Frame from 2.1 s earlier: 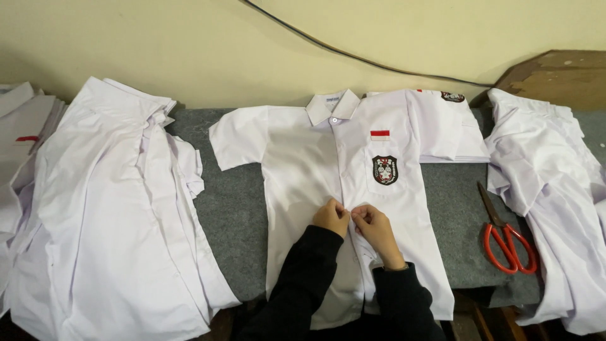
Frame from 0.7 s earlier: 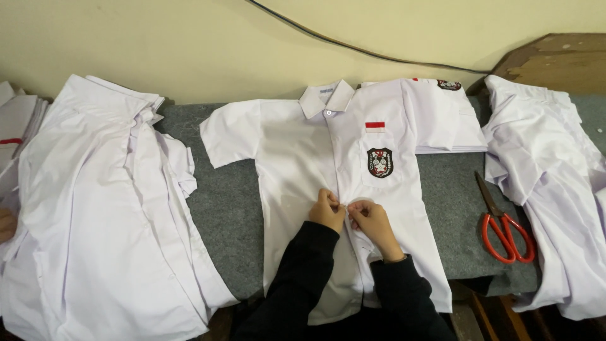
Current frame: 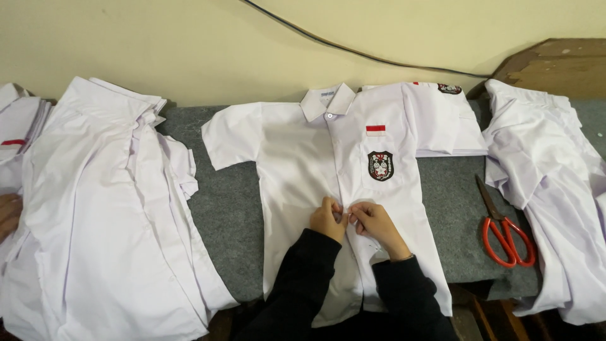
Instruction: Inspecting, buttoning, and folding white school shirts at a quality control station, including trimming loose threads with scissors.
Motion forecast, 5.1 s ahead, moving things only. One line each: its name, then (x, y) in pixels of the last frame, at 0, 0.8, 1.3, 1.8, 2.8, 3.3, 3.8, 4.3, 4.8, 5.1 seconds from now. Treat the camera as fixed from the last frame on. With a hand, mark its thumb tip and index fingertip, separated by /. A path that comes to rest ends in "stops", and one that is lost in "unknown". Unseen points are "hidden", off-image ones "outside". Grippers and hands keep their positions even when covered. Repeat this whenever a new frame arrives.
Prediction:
right hand: (353, 208)/(349, 213) (347, 202)/(349, 210) (350, 206)/(349, 212) (345, 203)/(348, 206) (347, 208)/(348, 207) (346, 206)/(350, 209) (349, 204)/(351, 207) (346, 215)/(350, 208) (349, 326)/(358, 321) (359, 301)/(357, 301)

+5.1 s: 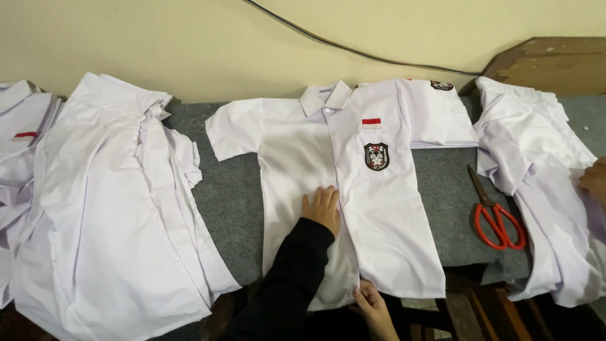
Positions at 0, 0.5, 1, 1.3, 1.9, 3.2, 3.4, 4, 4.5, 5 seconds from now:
left hand: (336, 210)/(336, 191) (335, 205)/(337, 186) (339, 194)/(343, 177) (347, 199)/(344, 177) (329, 200)/(319, 177) (275, 295)/(266, 292) (274, 294)/(268, 301) (312, 264)/(307, 257) (353, 254)/(349, 247) (352, 250)/(349, 247)
right hand: (356, 288)/(354, 288) (358, 304)/(363, 320) (380, 293)/(379, 286) (374, 304)/(372, 307) (430, 305)/(431, 310) (436, 287)/(432, 285) (435, 287)/(444, 295) (401, 276)/(409, 268) (356, 254)/(364, 251) (361, 249)/(360, 247)

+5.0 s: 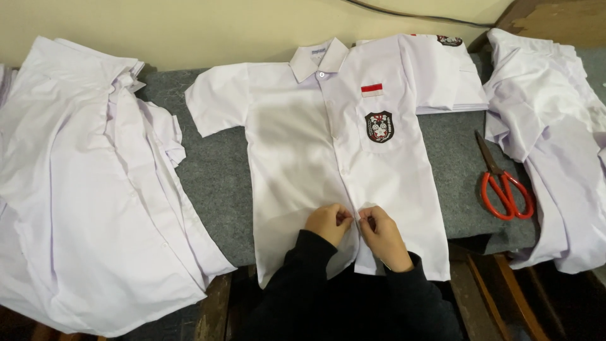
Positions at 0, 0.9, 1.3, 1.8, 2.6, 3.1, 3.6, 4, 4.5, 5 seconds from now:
left hand: (350, 222)/(347, 219) (352, 221)/(349, 219) (352, 221)/(348, 218) (351, 220)/(347, 217) (351, 220)/(348, 217) (350, 220)/(347, 214) (352, 215)/(346, 214) (349, 215)/(344, 215) (346, 215)/(332, 205) (345, 215)/(330, 209)

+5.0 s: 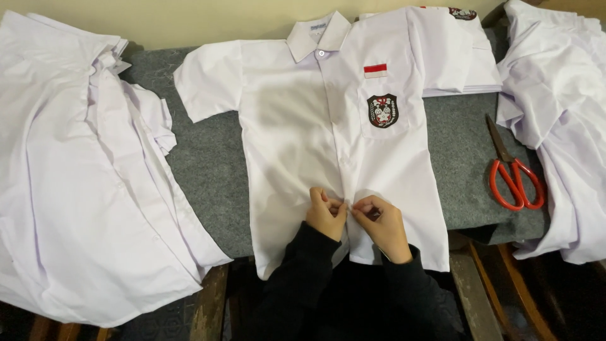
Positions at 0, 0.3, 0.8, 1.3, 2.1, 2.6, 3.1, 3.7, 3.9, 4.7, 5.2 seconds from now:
white short-sleeved school shirt with badge: (340, 148) (339, 147) (339, 147) (338, 147) (338, 148) (338, 148) (338, 147) (340, 151) (343, 175) (336, 166) (336, 167)
left hand: (345, 206)/(328, 200) (346, 206)/(331, 201) (354, 216)/(350, 205) (349, 215)/(340, 219) (346, 210)/(333, 210) (345, 213)/(335, 207) (280, 238)/(275, 235) (249, 253)/(243, 259) (253, 291)/(233, 264) (227, 183)/(227, 186) (235, 136)/(206, 137)
right hand: (349, 211)/(354, 207) (351, 213)/(355, 209) (350, 211)/(354, 207) (350, 205)/(353, 205) (350, 211)/(349, 203) (350, 211)/(350, 205) (423, 225)/(428, 214) (454, 245)/(447, 249) (469, 268)/(465, 275) (467, 144)/(454, 142) (447, 98)/(427, 115)

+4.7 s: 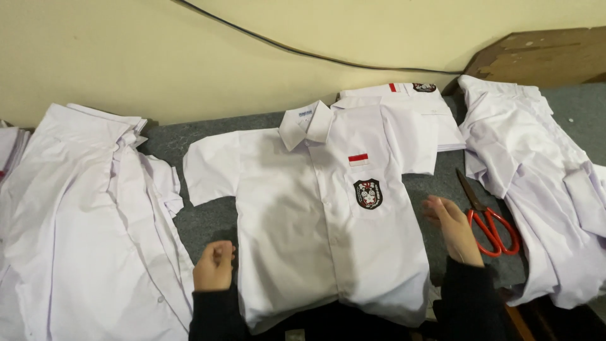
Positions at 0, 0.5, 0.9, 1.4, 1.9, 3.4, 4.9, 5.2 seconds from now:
white short-sleeved school shirt with badge: (327, 223) (327, 222) (327, 220) (331, 219) (331, 221) (444, 84) (326, 188) (326, 190)
left hand: (228, 244)/(228, 245) (236, 199)/(209, 200) (225, 198)/(216, 186) (212, 205)/(172, 189) (249, 138)/(248, 133) outside (181, 254)/(183, 263) (216, 250)/(211, 262)
right hand: (437, 201)/(427, 198) (419, 159)/(404, 173) (416, 165)/(417, 164) (436, 155)/(428, 152) (426, 152)/(418, 144) (502, 285)/(471, 259) (465, 217)/(484, 211) (463, 216)/(459, 221)

